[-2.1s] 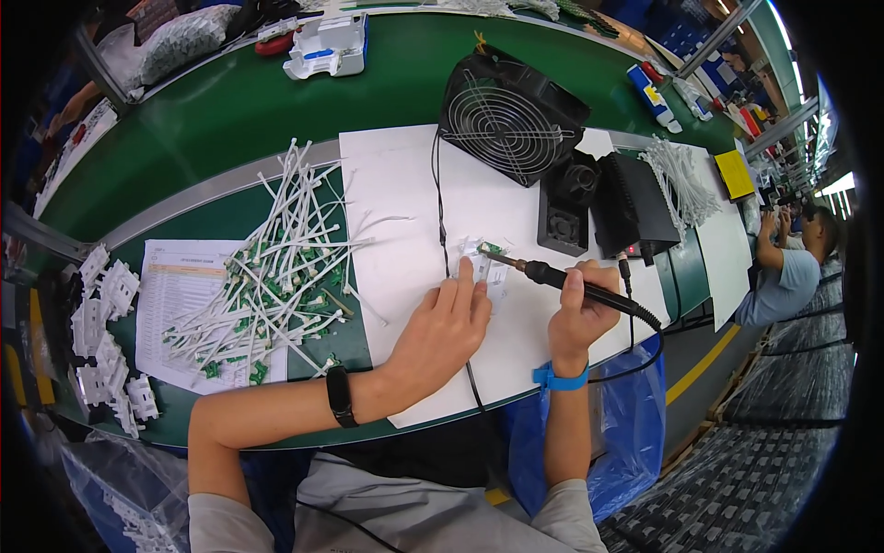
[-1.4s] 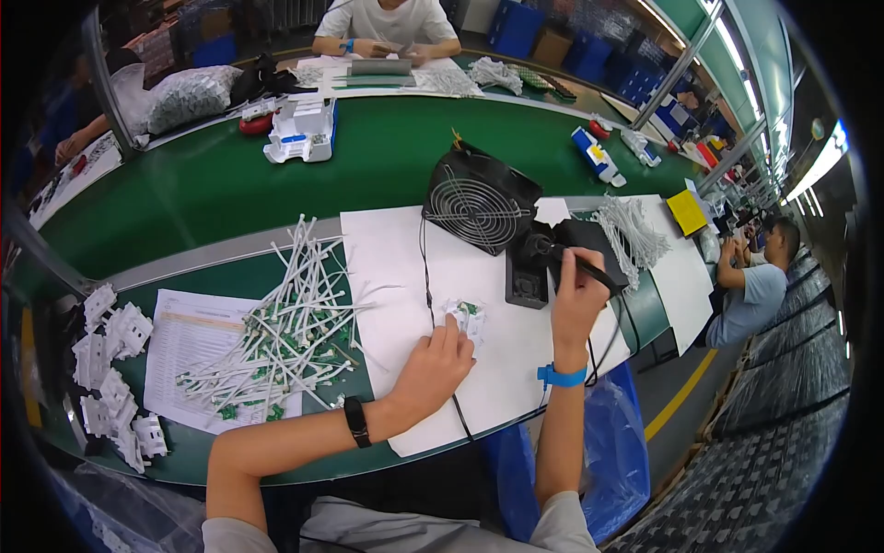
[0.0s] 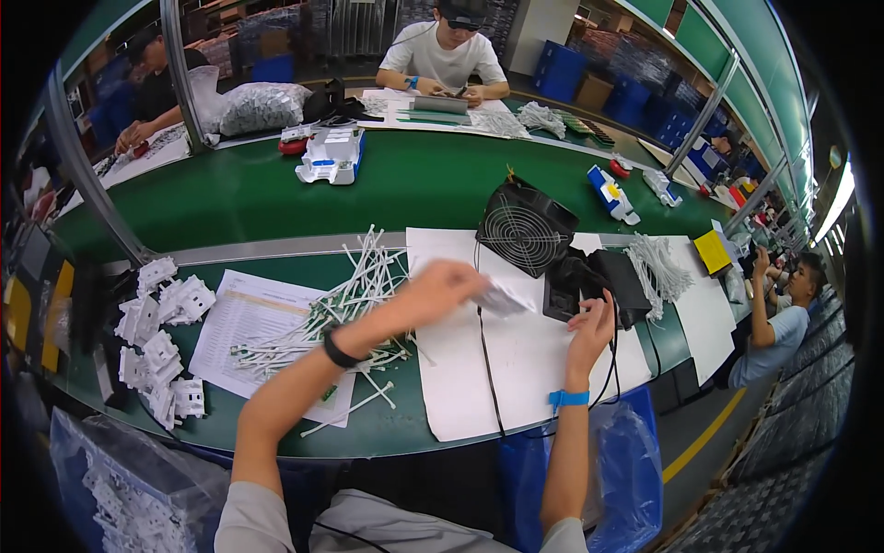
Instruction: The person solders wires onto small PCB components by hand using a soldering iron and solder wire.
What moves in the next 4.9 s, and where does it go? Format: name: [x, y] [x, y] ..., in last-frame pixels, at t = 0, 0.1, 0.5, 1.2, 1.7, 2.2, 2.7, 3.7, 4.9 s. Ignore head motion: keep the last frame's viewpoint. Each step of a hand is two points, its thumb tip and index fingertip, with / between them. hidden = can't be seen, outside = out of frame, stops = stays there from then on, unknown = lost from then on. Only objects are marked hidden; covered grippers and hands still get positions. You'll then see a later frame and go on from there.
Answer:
white plastic housing with wired green PCB: [503, 297] [468, 234] [338, 187] [249, 223] stops
white plastic housing: [186, 300] [186, 300] [186, 300] [188, 304] [191, 314] [224, 280] [320, 307] [379, 375] [399, 410]
small green PCB with white wire: hidden hidden hidden hidden hidden [358, 291] [358, 305] [407, 362] [401, 393]
left hand: [481, 279]/[478, 286] [430, 219]/[426, 231] [354, 180]/[342, 177] [210, 324]/[195, 285] [198, 339]/[195, 285] [242, 291]/[231, 261] [308, 281]/[369, 278] [402, 316]/[420, 390] [422, 363]/[423, 430]
right hand: [597, 301]/[598, 288] [601, 304]/[598, 290] [592, 316]/[581, 311] [344, 307]/[338, 298] [352, 268]/[355, 260] [358, 298]/[352, 263] [355, 321]/[353, 310] [423, 369]/[420, 360] [410, 395]/[416, 387]

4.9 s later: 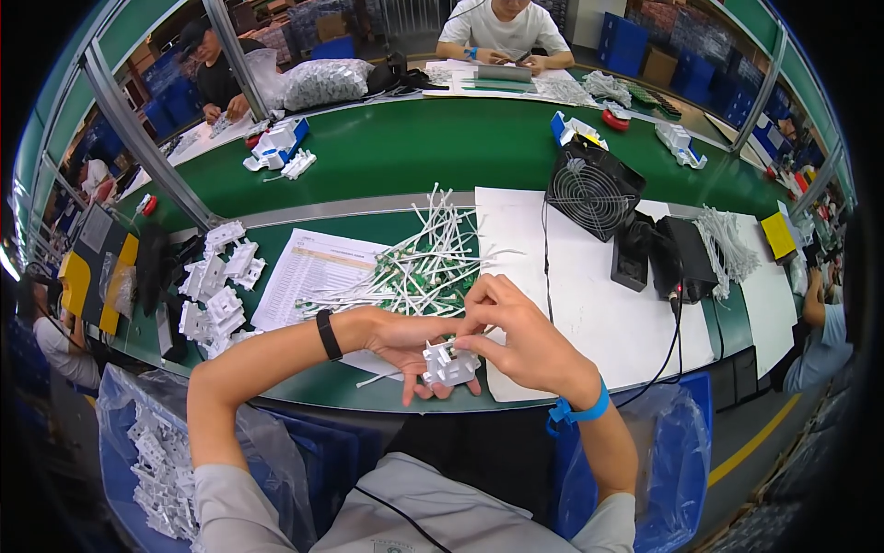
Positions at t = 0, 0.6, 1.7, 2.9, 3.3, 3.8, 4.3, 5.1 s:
white plastic housing: [450, 362] [464, 363] [469, 370] [498, 329] [483, 310] [501, 281] [520, 294] [514, 280]
small green PCB with white wire: [453, 343] [463, 345] [481, 352] [520, 330] [505, 304] [517, 269] [527, 269] [533, 272]
left hand: [479, 317]/[474, 389] [491, 317]/[488, 392] [499, 306]/[479, 403] [512, 333]/[500, 321] [493, 309]/[480, 302] [510, 272]/[503, 281] [533, 278]/[533, 270] [524, 280]/[531, 252]
right hand: [462, 345]/[469, 339] [476, 347]/[479, 341] [488, 356]/[496, 342] [529, 338]/[517, 333] [527, 331]/[523, 326] [492, 320]/[494, 293] [541, 323]/[547, 313] [661, 242]/[667, 241]

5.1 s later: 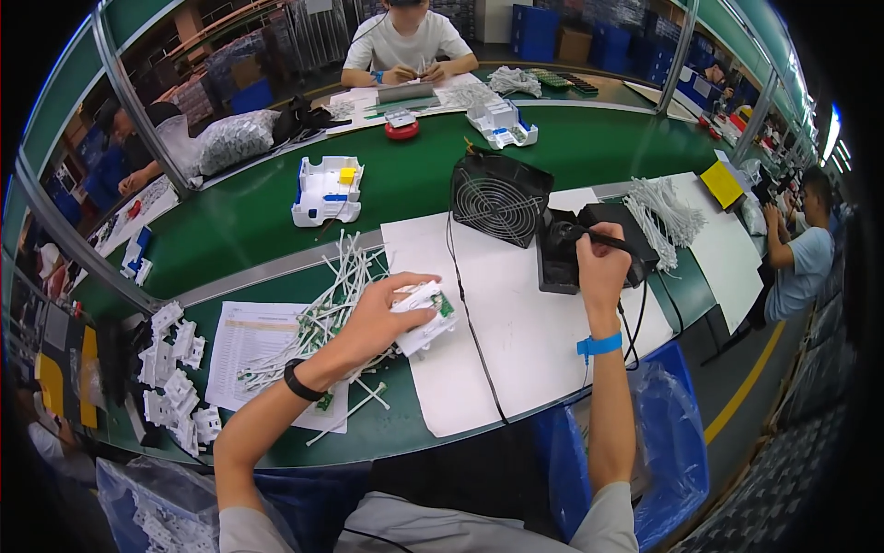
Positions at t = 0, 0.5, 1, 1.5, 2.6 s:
black soldering iron: [599, 239] [607, 290] [591, 289] [595, 308] [571, 313]
white plastic housing: [424, 317] [498, 326] [497, 318] stops
small green PCB with white wire: [442, 304] [515, 330] [509, 317] stops
left hand: [433, 315]/[438, 283] [505, 324]/[508, 305] [494, 322]/[501, 297] [495, 340]/[514, 318] [491, 340]/[509, 324]
right hand: [583, 233]/[591, 230] [617, 291]/[612, 288] [588, 294]/[595, 289] [602, 304]/[605, 307] [577, 310]/[585, 315]

